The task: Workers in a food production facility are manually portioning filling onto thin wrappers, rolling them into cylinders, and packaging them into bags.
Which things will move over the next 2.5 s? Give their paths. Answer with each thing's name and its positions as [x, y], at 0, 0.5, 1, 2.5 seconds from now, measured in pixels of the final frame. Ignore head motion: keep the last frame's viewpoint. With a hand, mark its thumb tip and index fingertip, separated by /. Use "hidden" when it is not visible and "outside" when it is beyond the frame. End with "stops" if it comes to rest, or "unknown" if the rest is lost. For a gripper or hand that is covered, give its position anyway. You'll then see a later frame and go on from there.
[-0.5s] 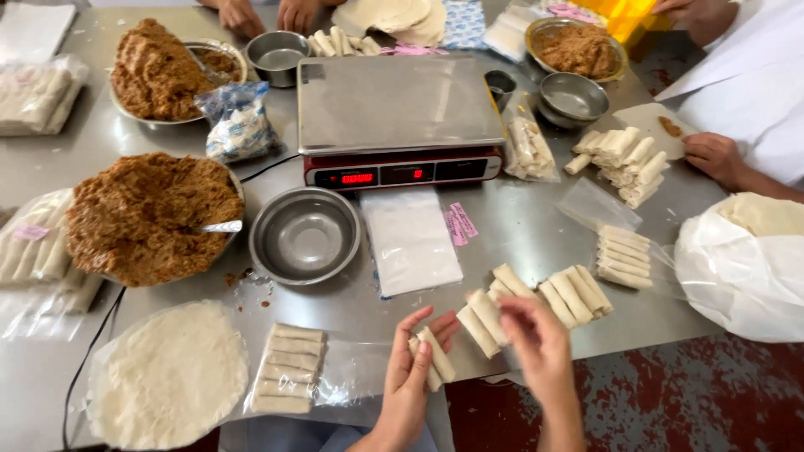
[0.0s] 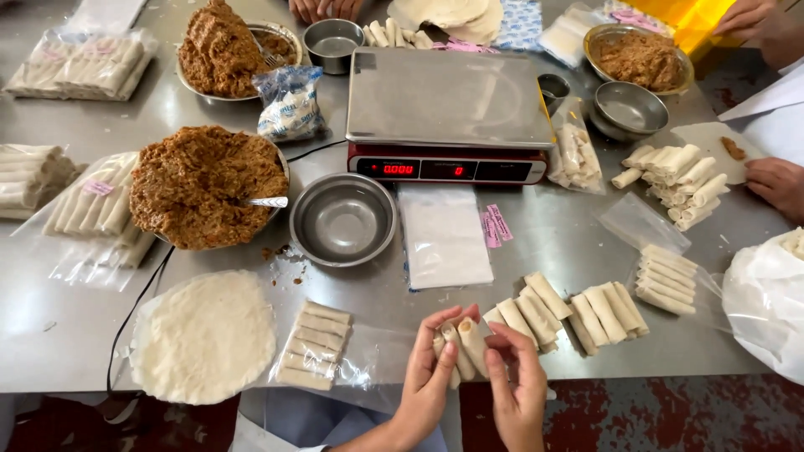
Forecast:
spring roll: [589, 319] [589, 319] [589, 319] [584, 301]
left hand: [454, 343]/[462, 315] [460, 347]/[471, 320] [470, 359]/[482, 334] [437, 338]/[445, 313]
right hand: [492, 353]/[489, 326] [477, 359]/[490, 325] [483, 359]/[481, 358] [579, 302]/[593, 306]

